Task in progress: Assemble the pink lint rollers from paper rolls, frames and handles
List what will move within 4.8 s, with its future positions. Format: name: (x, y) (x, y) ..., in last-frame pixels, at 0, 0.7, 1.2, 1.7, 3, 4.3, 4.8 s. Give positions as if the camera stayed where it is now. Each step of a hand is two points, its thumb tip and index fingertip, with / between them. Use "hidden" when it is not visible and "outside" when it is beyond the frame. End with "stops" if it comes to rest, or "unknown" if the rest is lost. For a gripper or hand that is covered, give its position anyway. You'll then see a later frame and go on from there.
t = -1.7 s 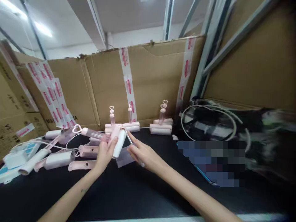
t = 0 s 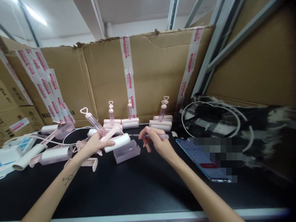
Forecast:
clear-handled screwdriver: (150, 136) (153, 140) (154, 140) (153, 141) (131, 141) (119, 128) (121, 130)
heart-topped roller handle: (94, 122) (92, 119) (92, 121) (93, 121) (83, 130) (87, 133) (87, 133)
white paper roll: (117, 142) (115, 143) (116, 144) (117, 145) (119, 135) (114, 143) (115, 146)
round pink end cap: (128, 138) (126, 139) (127, 140) (127, 141) hidden (127, 150) (127, 150)
left hand: (114, 142)/(111, 134) (113, 142)/(109, 134) (113, 142)/(110, 134) (113, 144)/(110, 136) (117, 139)/(108, 125) (119, 138)/(114, 132) (119, 139)/(114, 133)
right hand: (146, 127)/(141, 139) (147, 129)/(142, 142) (148, 130)/(142, 143) (147, 130)/(142, 144) (124, 143)/(126, 138) (111, 125)/(118, 131) (115, 132)/(117, 136)

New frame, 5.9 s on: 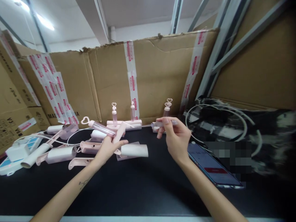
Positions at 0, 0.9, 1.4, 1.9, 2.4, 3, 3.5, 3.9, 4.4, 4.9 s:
clear-handled screwdriver: (163, 124) (133, 135) (135, 134) (136, 137) (144, 128) (122, 165) (124, 130) (128, 126) (125, 125) hidden
pink roller frame: (119, 133) (112, 141) (114, 144) (106, 139) (113, 139) (148, 200) (140, 148) (138, 138) (142, 148) (133, 146)
heart-topped roller handle: (101, 128) (98, 130) (104, 133) (102, 131) (100, 128) (139, 166) (139, 125) (136, 121) (138, 123) (131, 122)
white paper roll: (134, 150) (130, 157) (125, 151) (121, 150) (120, 136) stops
translucent purple roller cover: (127, 154) (121, 154) (122, 151) (119, 157) (124, 141) stops
left hand: (127, 140)/(123, 133) (116, 133)/(121, 139) (118, 136)/(125, 140) (109, 128)/(115, 130) (119, 138)/(116, 146) (156, 211)/(141, 200) (146, 151)/(141, 146) (147, 142)/(140, 141) (150, 149)/(147, 147) (148, 143)/(144, 142)
right hand: (166, 119)/(160, 120) (133, 152)/(135, 146) (130, 156)/(134, 144) (126, 149)/(134, 141) (138, 128)/(144, 129) (131, 161)/(134, 152) (126, 124)/(135, 119) (126, 120)/(134, 115) (124, 116)/(132, 119) (118, 121)/(126, 120)

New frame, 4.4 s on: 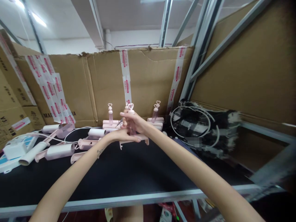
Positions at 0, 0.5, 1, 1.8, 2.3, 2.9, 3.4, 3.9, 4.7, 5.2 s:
clear-handled screwdriver: (121, 121) hidden hidden (169, 107) (178, 107) (158, 107) (141, 130) (143, 142) (129, 140) (124, 137)
pink roller frame: (135, 139) (127, 138) (128, 144) (120, 142) (121, 143) (121, 143) hidden hidden hidden hidden
heart-topped roller handle: (132, 120) (126, 119) (136, 111) hidden hidden hidden hidden hidden hidden hidden
pink roller frame: (155, 124) (155, 124) (155, 124) (155, 124) (148, 127) (127, 129) (119, 153) (121, 152) (122, 157) (119, 155)
heart-topped roller handle: (155, 114) (155, 114) (155, 114) (155, 114) (153, 115) (137, 115) (134, 171) (133, 157) (132, 154) (126, 149)
white paper roll: (152, 128) (152, 128) (152, 128) (152, 128) (147, 132) (127, 134) (113, 148) (115, 147) (115, 154) (113, 152)
translucent purple roller cover: hidden hidden hidden (151, 130) (147, 134) (126, 150) stops
left hand: (141, 141)/(139, 141) (139, 137)/(136, 137) (130, 150)/(129, 136) (115, 144)/(129, 142) (129, 150)/(126, 131) (124, 160)/(115, 135) (117, 147)/(121, 146) (120, 150)/(116, 140) (121, 152)/(116, 140) (118, 148)/(114, 137)
right hand: (120, 114)/(126, 117) (115, 119)/(122, 118) (127, 104)/(131, 108) (150, 112)/(155, 107) (149, 117)/(158, 112) (139, 115)/(152, 110) (153, 150)/(156, 144) (150, 142)/(166, 160) (137, 144)/(129, 138) (133, 142)/(124, 135)

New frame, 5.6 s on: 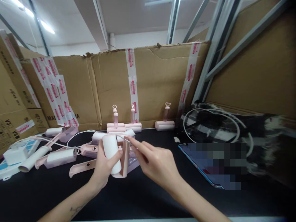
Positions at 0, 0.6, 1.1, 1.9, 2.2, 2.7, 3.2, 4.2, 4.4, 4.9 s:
clear-handled screwdriver: (130, 142) (146, 143) (141, 144) (149, 149) (150, 158) (153, 156) (146, 131) (166, 175) (172, 177) (161, 169)
pink roller frame: (125, 158) (156, 188) (156, 188) (156, 188) (156, 188) (156, 188) (156, 188) (155, 192) (160, 188) (151, 156)
heart-topped roller handle: (143, 165) (162, 172) (162, 172) (162, 172) (162, 172) (162, 172) (162, 172) (161, 178) (169, 181) (165, 171)
white paper roll: (112, 154) (119, 144) (120, 149) (118, 145) (123, 152) (126, 148) (141, 142) (131, 160) (124, 163) (124, 163)
round pink end cap: hidden (119, 136) (127, 148) (130, 150) (130, 151) (137, 158) hidden hidden hidden hidden
left hand: (121, 150)/(112, 139) (130, 149)/(118, 136) (122, 151)/(124, 140) (119, 147)/(120, 136) (119, 153)/(128, 145) (123, 152)/(130, 143) (148, 148)/(140, 133) (146, 171)/(143, 147) (155, 197)/(155, 172) (155, 163)/(144, 157)
right hand: (138, 149)/(131, 137) (137, 142)/(141, 144) (135, 144)/(133, 140) (145, 149)/(140, 147) (152, 158)/(145, 156) (150, 157)/(145, 155) (142, 135)/(141, 131) (167, 176)/(159, 172) (168, 184)/(164, 177) (152, 167)/(158, 168)

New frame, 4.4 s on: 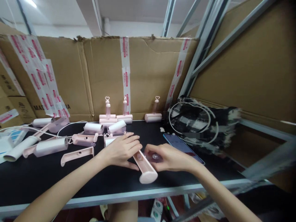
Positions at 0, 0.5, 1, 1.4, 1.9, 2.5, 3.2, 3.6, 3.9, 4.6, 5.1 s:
clear-handled screwdriver: (155, 157) (147, 151) (162, 140) (142, 152) (128, 151) hidden hidden hidden hidden hidden (158, 140)
pink roller frame: (144, 165) (139, 140) (125, 160) (116, 173) (77, 178) (57, 151) (54, 155) stops
heart-topped roller handle: (153, 159) (150, 152) (165, 142) (118, 156) (114, 159) (83, 151) (88, 149) stops
white paper roll: (111, 141) (111, 141) (111, 141) (111, 141) (110, 150) (86, 142) (88, 142) stops
translucent purple roller cover: (124, 146) (124, 146) (124, 146) (124, 146) (111, 154) (85, 147) (89, 146) stops
pink roller frame with handle: (154, 115) (154, 115) (154, 115) (154, 115) (154, 115) (154, 115) (155, 113) (146, 122) (140, 138) (139, 136) (125, 156)
white paper roll: (154, 119) (154, 119) (154, 119) (154, 119) (154, 119) (154, 119) (152, 118) (145, 127) (140, 144) (131, 133) (118, 152)
translucent purple roller cover: hidden hidden hidden hidden hidden hidden (152, 120) (145, 129) (139, 146) (138, 138) (138, 138)
pink roller frame: (77, 154) (77, 154) (77, 154) (77, 154) (77, 154) (59, 146) stops
left hand: (140, 173)/(142, 154) (142, 146)/(133, 142) unknown
right hand: (152, 163)/(149, 158) (139, 149)/(144, 151) (163, 145)/(162, 143) (121, 160)/(121, 150) (122, 161)/(119, 144) (89, 159)/(95, 134) (152, 112)/(155, 110) (146, 117)/(150, 114) (140, 132)/(143, 128) (144, 142)/(145, 137) (168, 124)/(153, 130)

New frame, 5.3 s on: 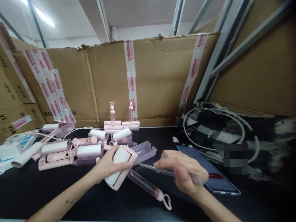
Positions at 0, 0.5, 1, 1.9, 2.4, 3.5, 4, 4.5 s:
clear-handled screwdriver: (166, 173) (153, 173) (152, 182) (160, 166) (176, 153) (168, 148) (177, 145) (174, 148)
pink roller frame with handle: (125, 171) (125, 172) (126, 172) (143, 182) stops
white paper roll: (118, 165) (117, 168) (118, 169) (110, 167) (131, 142) (128, 140) (131, 132) (131, 138)
round pink end cap: hidden hidden hidden (112, 147) (137, 141) (146, 143) stops
left hand: (132, 164)/(127, 149) (132, 163)/(126, 151) (130, 161)/(126, 150) (124, 158)/(119, 150) (142, 145)/(136, 138) (135, 143)/(130, 134) (122, 130)/(122, 128) (124, 132)/(123, 131)
right hand: (176, 164)/(157, 168) (148, 171)/(145, 174) (140, 170)/(141, 177) (145, 162)/(147, 174) (166, 141)/(166, 157) (160, 137)/(165, 153) (172, 133)/(172, 149) (165, 135)/(170, 152)

